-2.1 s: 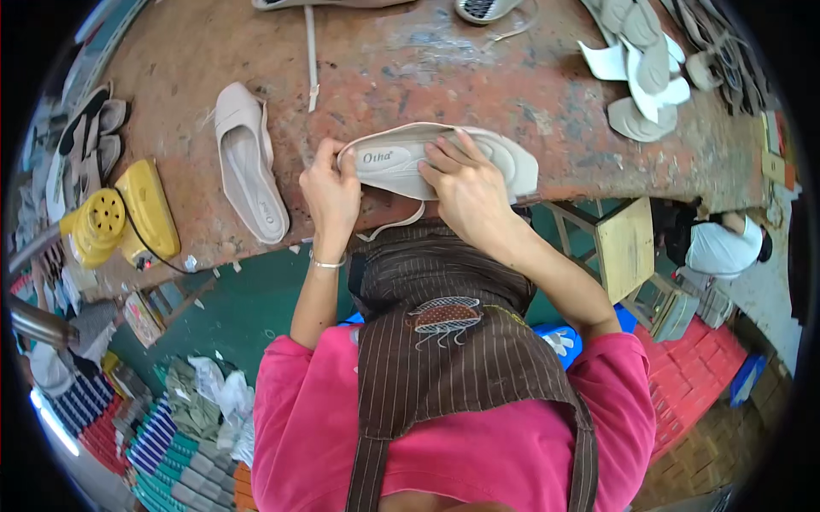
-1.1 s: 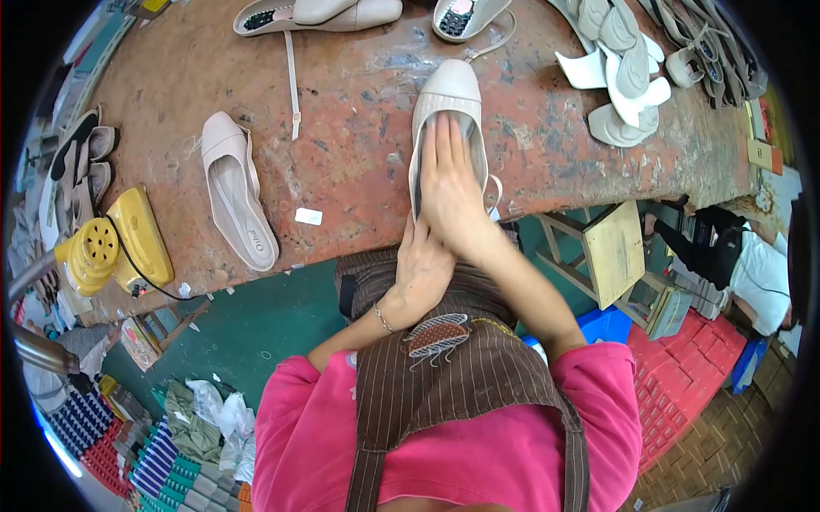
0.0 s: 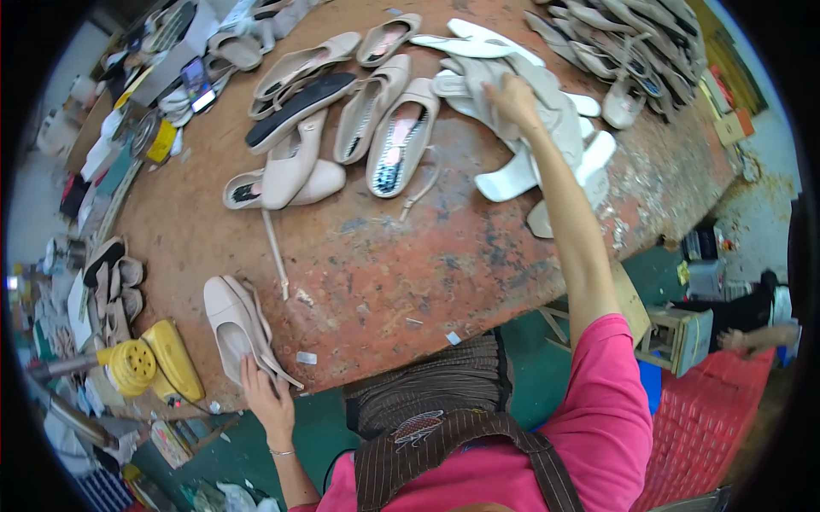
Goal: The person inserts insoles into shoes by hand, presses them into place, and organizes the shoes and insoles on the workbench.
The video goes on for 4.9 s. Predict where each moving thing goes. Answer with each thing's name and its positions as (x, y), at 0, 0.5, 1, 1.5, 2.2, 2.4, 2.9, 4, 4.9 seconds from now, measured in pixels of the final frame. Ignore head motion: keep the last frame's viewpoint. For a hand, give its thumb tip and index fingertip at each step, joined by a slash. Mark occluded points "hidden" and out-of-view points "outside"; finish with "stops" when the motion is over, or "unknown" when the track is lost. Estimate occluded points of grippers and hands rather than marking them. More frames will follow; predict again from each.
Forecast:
beige slingback shoe: (234, 330) (220, 316) stops
beige slingback shoe: (293, 160) (293, 160) (300, 160) (366, 322) (384, 316) (383, 318) (388, 309) (412, 267) (365, 253)
beige insole with white underside: (236, 348) (219, 330) (222, 338) (226, 347) stops
beige insole with white underside: (502, 96) (569, 103) (627, 240) (490, 303) (372, 327) (371, 328) (381, 321) (410, 296) (363, 267)
left hand: (278, 379)/(269, 378) (253, 358)/(243, 358) (300, 159)/(293, 131) (410, 337)/(400, 311) (317, 329)/(306, 318) (312, 325)/(308, 319) (319, 335)/(319, 340) (436, 367)/(428, 347) (378, 324)/(368, 319)
right hand: (483, 86)/(504, 84) (572, 78)/(550, 66) (678, 239)/(683, 216) (503, 297)/(486, 254) (343, 338)/(330, 327) (344, 341)/(326, 333) (374, 329)/(363, 310) (397, 298)/(399, 260) (525, 241)/(517, 224)

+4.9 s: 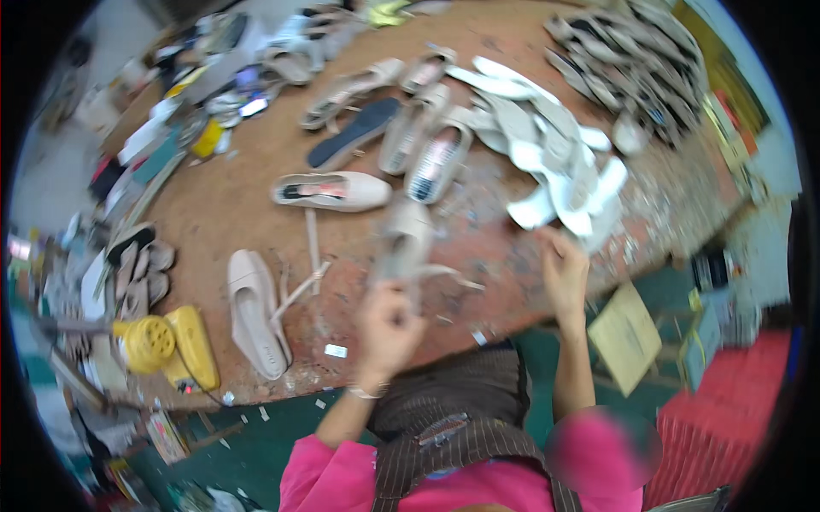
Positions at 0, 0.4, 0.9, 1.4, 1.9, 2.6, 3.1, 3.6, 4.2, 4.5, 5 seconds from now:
beige slingback shoe: (401, 256) (231, 307) (243, 314) stops
beige slingback shoe: (439, 160) (439, 160) (439, 160) (415, 313) (405, 324) (408, 307) (423, 285) (424, 278) stops
beige insole with white underside: (400, 266) (228, 318) (247, 331) stops
beige insole with white underside: (609, 182) (605, 186) (612, 183) (475, 255) (404, 327) (410, 312) (420, 329) (426, 303) (430, 298) (435, 296) (423, 300)
left hand: (409, 321)/(400, 315) (260, 354)/(256, 354) (432, 207)/(424, 191) (373, 347)/(368, 342) (363, 338)/(343, 325) (352, 329)/(353, 336) (454, 373)/(448, 344) (451, 371)/(445, 344) (452, 364)/(445, 340) (452, 365)/(448, 337) (448, 363)/(439, 342)
right hand: (544, 247)/(538, 233) (585, 169)/(595, 171) (611, 177)/(600, 151) (499, 273)/(490, 247) (384, 338)/(370, 328) (413, 321)/(399, 306) (434, 346)/(421, 318) (417, 306)/(415, 277) (422, 297)/(420, 264) (427, 293)/(429, 257) (412, 291)/(414, 277)

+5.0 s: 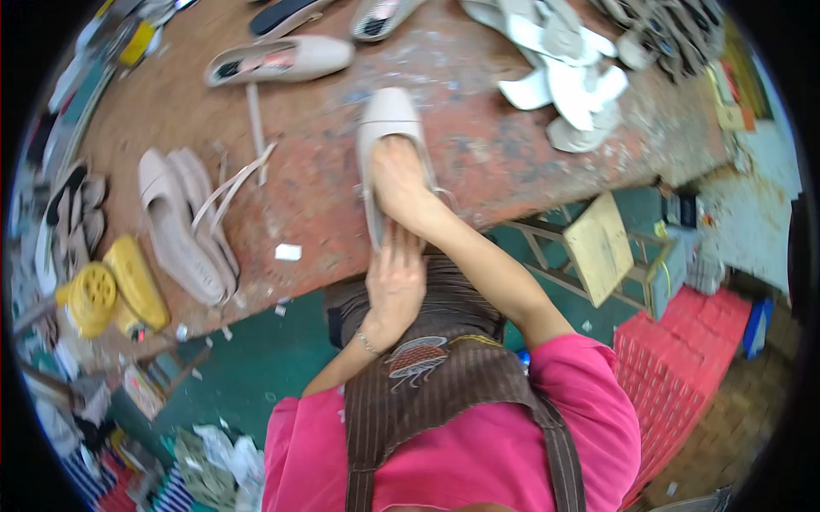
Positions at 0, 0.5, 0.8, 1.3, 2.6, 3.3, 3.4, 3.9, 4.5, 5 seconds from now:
beige slingback shoe: (191, 205) (191, 205) (191, 205) (173, 233) (156, 258) stops
beige slingback shoe: (177, 228) (177, 228) (177, 228) (164, 245) (140, 259) stops
beige slingback shoe: (393, 156) (109, 166) (155, 221) (147, 261) (133, 285) stops
beige slingback shoe: (279, 61) (279, 61) (279, 61) (279, 61) (365, 211) (365, 217) (366, 216) (365, 174) (361, 162) (375, 156)
beige slingback shoe: (205, 200) (205, 200) (205, 200) (184, 227) (166, 251) stops
beige insole with white underside: (392, 182) (114, 203) (157, 240) (153, 283) (139, 305) stops
beige insole with white underside: hidden hidden outside outside (371, 216) (372, 221) (371, 221) (368, 185) (365, 172) (378, 168)
left hand: (421, 258)/(411, 233) (196, 223)/(190, 230) (211, 269)/(185, 261) (201, 298)/(167, 301) (302, 246)/(282, 232) (287, 233)/(289, 234) (287, 232)/(288, 233) (375, 258)/(365, 269) (409, 268)/(398, 231) (414, 262)/(405, 232)
right hand: (377, 173)/(379, 156) (570, 46)/(565, 38) outside (588, 9)/outside (339, 239)/(321, 231) (334, 264)/(311, 254) (342, 256)/(320, 246) (375, 151)/(374, 110) (354, 204)/(347, 166) (363, 194)/(358, 163)

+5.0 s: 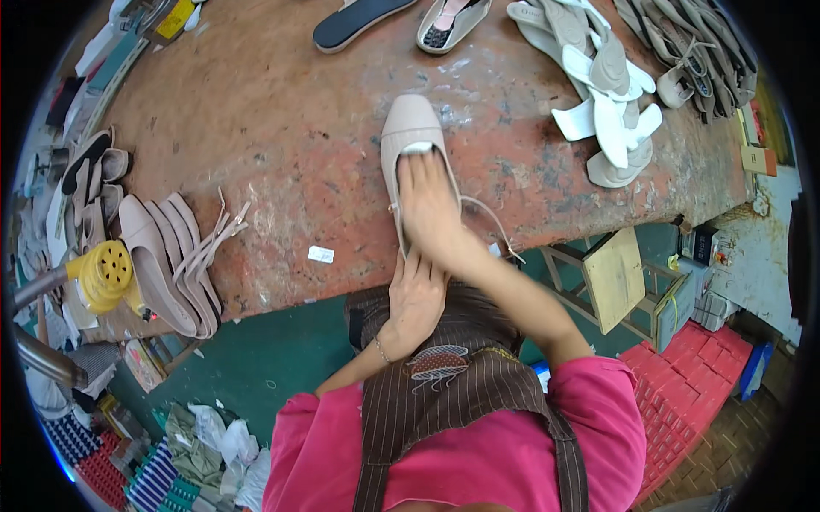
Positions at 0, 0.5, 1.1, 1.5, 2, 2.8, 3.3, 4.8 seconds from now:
beige slingback shoe: (418, 166) (396, 160) (222, 208) stops
beige slingback shoe: (452, 23) (452, 23) (452, 23) (422, 162) (398, 215) (401, 199) (428, 188) (409, 156)
beige insole with white underside: (419, 179) (396, 176) (228, 221) stops
beige insole with white underside: hidden hidden (640, 78) (636, 133) (422, 216) (410, 199) (424, 198) (404, 182)
left hand: (444, 277)/(440, 246) (412, 237)/(402, 221) (444, 68)/(423, 40) (370, 198)/(379, 183) (394, 293)/(390, 274) (324, 193)/(324, 194) (384, 236)/(377, 239) (444, 248)/(426, 219)
right hand: (404, 205)/(402, 173) (439, 193)/(430, 186) (640, 80)/(636, 73) (665, 112)/(630, 88) (401, 229)/(386, 213) (362, 222)/(336, 212) (444, 127)/(454, 87) (394, 179)/(394, 163)

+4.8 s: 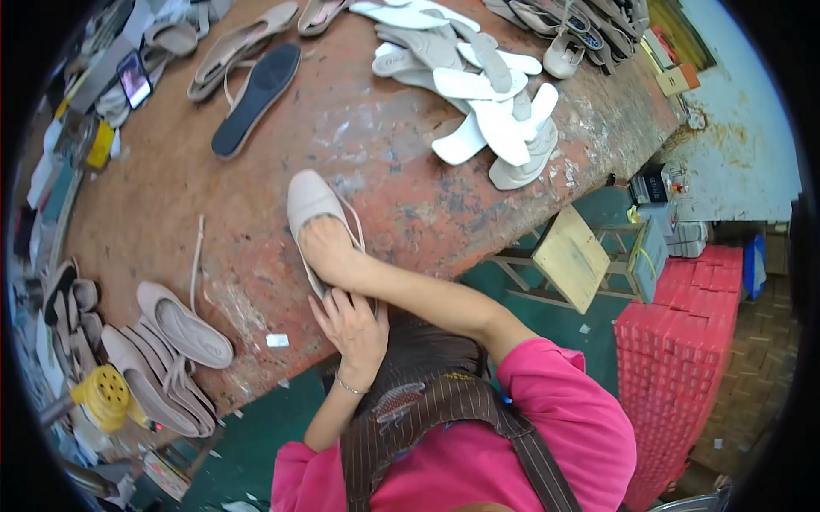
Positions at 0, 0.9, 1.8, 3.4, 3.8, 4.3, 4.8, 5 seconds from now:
beige slingback shoe: (323, 230) (173, 309) (184, 310) stops
beige slingback shoe with dark sole: (256, 100) (256, 100) (320, 280) (336, 254) (334, 235) (334, 231) (329, 241) (300, 235)
beige insole with white underside: (328, 253) (175, 313) (190, 338) stops
beige insole with white underside: hidden (492, 55) (418, 192) (339, 259) (346, 268) (346, 254) (336, 255) (301, 248)
left hand: (380, 302)/(354, 282) (210, 301)/(185, 298) (262, 329)/(265, 317) (343, 322)/(339, 333) (394, 328)/(374, 300) (385, 321)/(369, 296) (380, 315)/(354, 292) (325, 298)/(315, 296)
right hand: (317, 255)/(314, 240) (497, 55)/(499, 47) (420, 190)/(395, 164) (329, 204)/(327, 185) (350, 283)/(333, 260) (330, 249)/(322, 219) (343, 274)/(327, 246) (437, 179)/(421, 164)

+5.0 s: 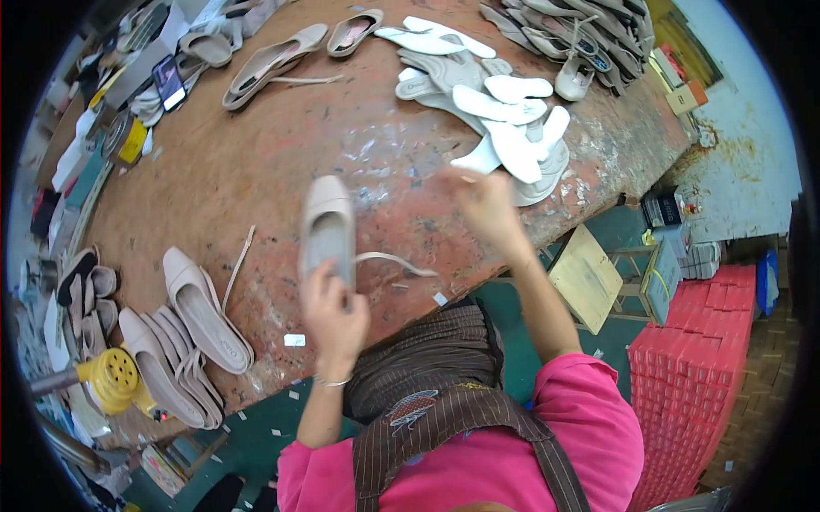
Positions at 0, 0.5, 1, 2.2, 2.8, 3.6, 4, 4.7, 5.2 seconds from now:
beige slingback shoe with dark sole: (328, 237) (184, 302) (193, 302) stops
beige slingback shoe: (275, 61) (275, 61) (275, 56) (359, 289) (363, 291) (367, 237) (366, 233) (370, 230) (367, 225)
beige insole with white underside: (328, 250) (188, 317) (201, 320) stops
beige insole with white underside: (518, 88) (523, 90) (585, 98) (358, 294) (360, 295) (371, 288) (366, 250) (377, 249) (373, 248)
left hand: (347, 298)/(338, 295) (220, 336)/(218, 341) (277, 85)/(267, 69) (317, 315)/(293, 303) (305, 300)/(304, 304) (416, 331)/(401, 300) (413, 323)/(397, 298) (414, 318)/(394, 290) (415, 312)/(385, 275)
right hand: (458, 191)/(444, 177) (520, 89)/(540, 97) (585, 100)/(574, 89) (341, 310)/(324, 302) (355, 320)/(331, 310) (391, 302)/(376, 279) (378, 267)/(371, 228) (368, 252)/(365, 218) (366, 255)/(365, 252)

